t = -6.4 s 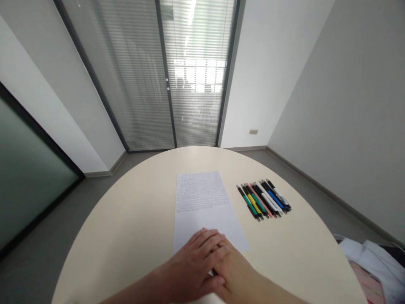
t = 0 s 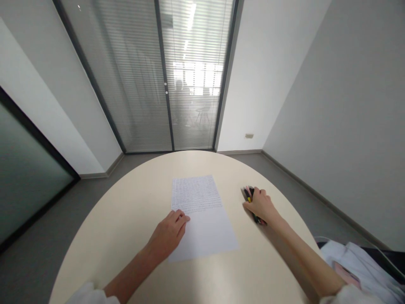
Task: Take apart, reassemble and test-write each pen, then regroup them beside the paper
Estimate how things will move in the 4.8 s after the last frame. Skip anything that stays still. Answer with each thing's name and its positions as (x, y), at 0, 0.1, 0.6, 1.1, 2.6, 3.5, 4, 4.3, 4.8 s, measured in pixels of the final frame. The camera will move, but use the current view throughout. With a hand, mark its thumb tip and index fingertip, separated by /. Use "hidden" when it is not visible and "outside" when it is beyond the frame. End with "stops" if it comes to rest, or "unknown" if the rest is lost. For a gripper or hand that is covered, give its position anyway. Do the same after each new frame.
bunch of assorted pens: (254, 205) (252, 203) (173, 213) (133, 215) (136, 214) (132, 219) stops
left hand: (185, 222)/(191, 222) (185, 223)/(192, 222) (176, 199)/(178, 189) (144, 203)/(138, 199) (139, 207)/(144, 194) (126, 245)/(127, 215) (127, 221)/(129, 211) (129, 236)/(129, 216) (131, 238)/(132, 217)
right hand: (247, 201)/(252, 192) (249, 203)/(249, 193) (173, 210)/(174, 186) (144, 238)/(148, 210) (135, 230)/(137, 214) (137, 239)/(135, 229) (137, 242)/(133, 240) (138, 238)/(139, 228) (136, 241)/(138, 236)

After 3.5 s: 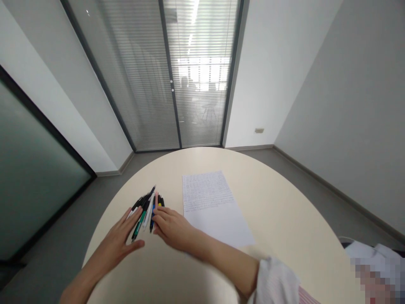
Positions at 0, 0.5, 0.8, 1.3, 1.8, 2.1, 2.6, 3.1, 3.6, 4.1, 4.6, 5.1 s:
green pen with black grip: hidden (164, 204) (165, 204) (168, 204) (173, 205) (167, 208) (162, 211) stops
left hand: (142, 238)/(142, 210) (142, 215)/(144, 206) (144, 230)/(143, 211) (147, 232)/(147, 212) (147, 235)/(151, 216) (145, 234)/(146, 209) (142, 230)/(144, 207) (237, 275)/(241, 245) (236, 278)/(242, 249) (234, 274)/(239, 245) (231, 269)/(236, 235) (227, 252)/(233, 225)
right hand: (153, 233)/(150, 223) (152, 236)/(149, 234) (154, 232)/(154, 223) (151, 235)/(153, 230) (151, 232)/(152, 215) (159, 237)/(153, 227) (155, 240)/(149, 226) (213, 263)/(199, 246) (215, 271)/(203, 252) (215, 269)/(202, 251) (213, 263)/(201, 250) (211, 247)/(203, 245)

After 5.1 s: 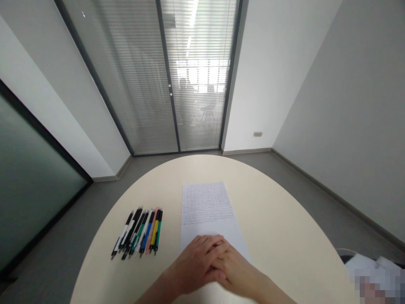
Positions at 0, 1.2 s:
green pen with black grip: (158, 231) (199, 231)
left hand: (225, 278)/(232, 248) (194, 223)/(196, 226)
right hand: (209, 271)/(200, 268) (215, 253)/(208, 231)

